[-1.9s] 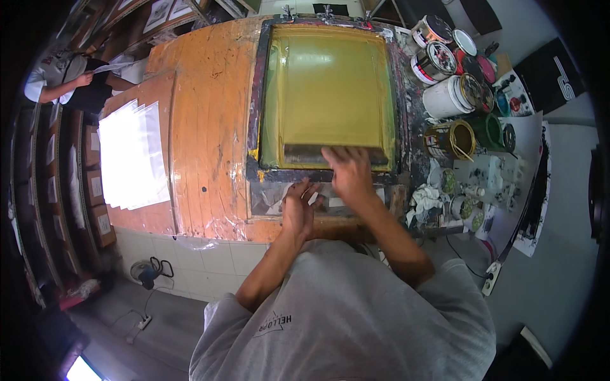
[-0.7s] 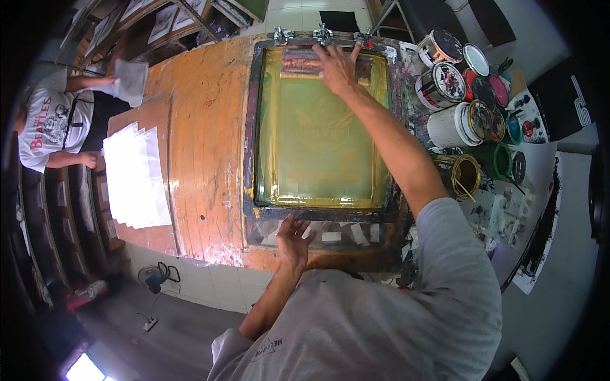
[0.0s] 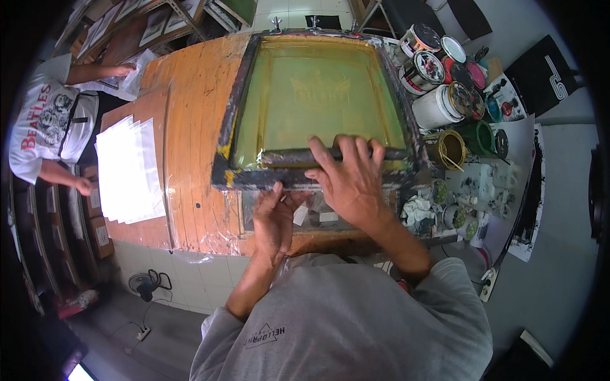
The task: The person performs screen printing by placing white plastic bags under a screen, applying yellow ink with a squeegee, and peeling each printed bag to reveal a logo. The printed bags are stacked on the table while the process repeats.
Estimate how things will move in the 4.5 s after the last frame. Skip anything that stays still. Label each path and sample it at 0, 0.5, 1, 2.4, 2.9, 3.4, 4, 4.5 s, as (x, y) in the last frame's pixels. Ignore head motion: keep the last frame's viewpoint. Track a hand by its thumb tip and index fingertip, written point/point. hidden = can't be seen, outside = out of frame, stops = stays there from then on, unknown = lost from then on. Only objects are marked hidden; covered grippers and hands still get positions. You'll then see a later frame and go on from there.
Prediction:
wooden squeegee: (334, 156) hidden hidden hidden hidden hidden (332, 159) (321, 169)
screen printing frame with yellow-green mesh: (317, 107) outside hidden (303, 23) (297, 25) (290, 26) (327, 114) (317, 114)
white plastic bag: hidden (320, 112) (230, 108) (130, 67) stops
white plastic bag: hidden hidden hidden (308, 112) (317, 118) (318, 121) hidden hidden
left hand: (274, 185)/(285, 181) (282, 77)/(277, 73) (179, 106)/(177, 107) (328, 138)/(312, 115) (332, 167)/(323, 144) (331, 174)/(326, 151) (287, 194)/(291, 178) (288, 190)/(293, 191)
right hand: (312, 169)/(313, 138) outside unknown

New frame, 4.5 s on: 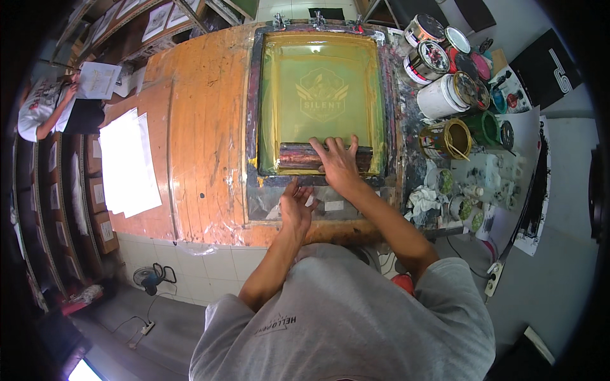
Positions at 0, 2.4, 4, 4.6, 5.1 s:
screen printing frame with yellow-green mesh: (320, 103) outside (319, 13) (308, 12) (304, 13)
white plastic bag: hidden hidden (203, 165) (311, 100) (322, 103)
stack of white plastic bags: (129, 164) (129, 164) (153, 164) (170, 159) (170, 159)
left hand: (293, 179)/(298, 180) (141, 136)/(138, 138) (152, 162)/(134, 169) (333, 122)/(329, 100) (338, 153)/(334, 131)
right hand: (326, 158)/(313, 139) outside outside outside unknown

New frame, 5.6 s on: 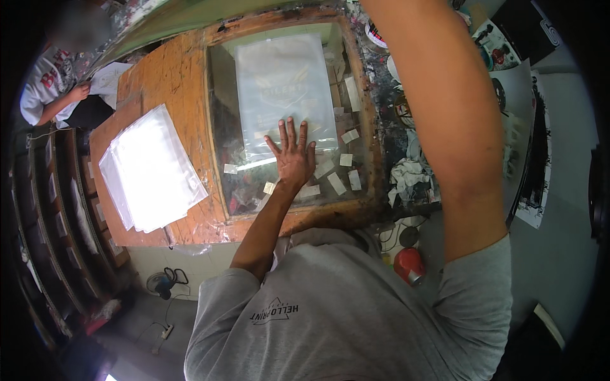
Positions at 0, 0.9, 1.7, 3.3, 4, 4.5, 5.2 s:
wooden squeegee: hidden (295, 113) (285, 116) (283, 81) outside hidden hidden
screen printing frame with yellow-green mesh: (200, 15) (273, 83) (277, 89) (280, 86) (187, 21) outside outside
white plastic bag: (285, 95) hidden hidden hidden (274, 91) (247, 78) (128, 135)
left hand: (312, 144)/(304, 122) (251, 181)/(264, 172) (274, 179)/(274, 177) (260, 179)/(267, 180) (220, 56)/(223, 50) (193, 77)/(194, 76) (286, 124)/(273, 103)

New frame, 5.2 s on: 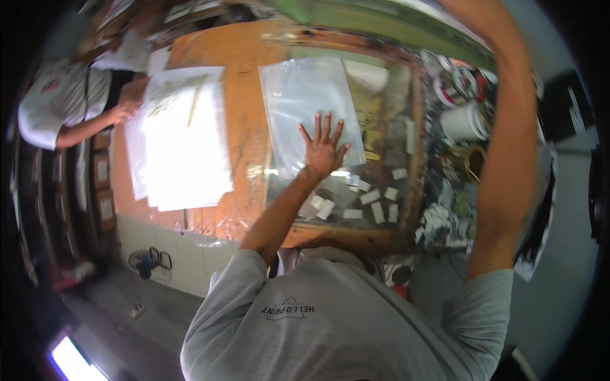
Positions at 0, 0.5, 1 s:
white plastic bag: (311, 116) (351, 115) (353, 119)
left hand: (345, 146)/(340, 122) (362, 155)/(363, 134) (360, 171)/(361, 149)

